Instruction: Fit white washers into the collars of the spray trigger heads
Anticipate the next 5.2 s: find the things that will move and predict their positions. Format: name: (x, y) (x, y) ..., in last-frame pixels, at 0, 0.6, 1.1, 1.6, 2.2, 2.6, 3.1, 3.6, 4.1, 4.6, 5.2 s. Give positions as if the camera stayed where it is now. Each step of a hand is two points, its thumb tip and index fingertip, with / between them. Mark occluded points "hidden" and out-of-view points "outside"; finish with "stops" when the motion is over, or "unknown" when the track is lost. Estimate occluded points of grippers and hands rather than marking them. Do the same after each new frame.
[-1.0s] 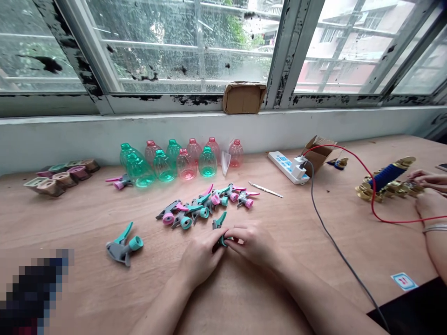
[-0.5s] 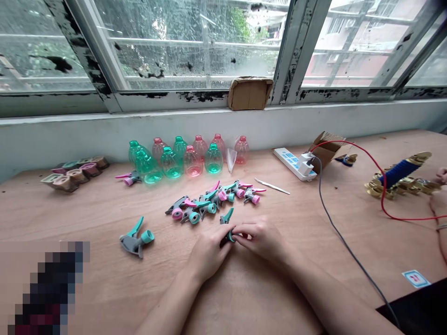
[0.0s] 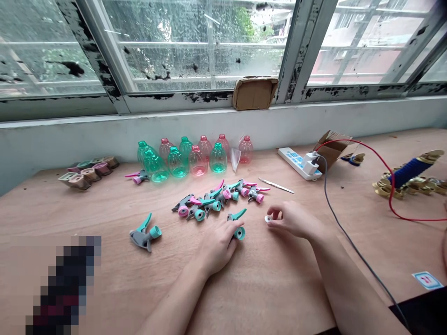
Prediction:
teal and grey spray trigger head: (235, 228) (195, 205) stops
teal and grey spray trigger head: (145, 236) (145, 236) (155, 227) (177, 217) (242, 233) (241, 232) (237, 231) (235, 232) (234, 231) (234, 230) (157, 211)
small white washer: (267, 219) (262, 215) (249, 217) (243, 218) (243, 230) (242, 234) (239, 233) (239, 235) (238, 233) (238, 233) (158, 213)
left hand: (233, 240)/(244, 225) (190, 214)/(201, 202) (164, 221)/(156, 220) (185, 225)/(182, 216) (243, 242)/(248, 229) (242, 244)/(247, 232) (240, 240)/(246, 229) (240, 239)/(245, 226) (237, 238)/(243, 226) (236, 237)/(243, 225) (166, 213)/(167, 207)
right hand: (269, 222)/(268, 220) (262, 216)/(262, 218) (250, 219)/(251, 222) (244, 219)/(241, 222) (245, 229)/(249, 235) (242, 236)/(247, 237) (243, 236)/(239, 235) (243, 234)/(238, 235) (242, 234)/(238, 235) (241, 233)/(238, 235) (247, 222)/(245, 224)

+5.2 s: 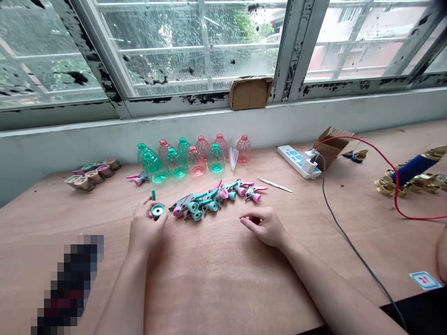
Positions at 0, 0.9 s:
teal and grey spray trigger head: (156, 209) (169, 216)
left hand: (166, 212)/(166, 206) (179, 211)/(181, 201)

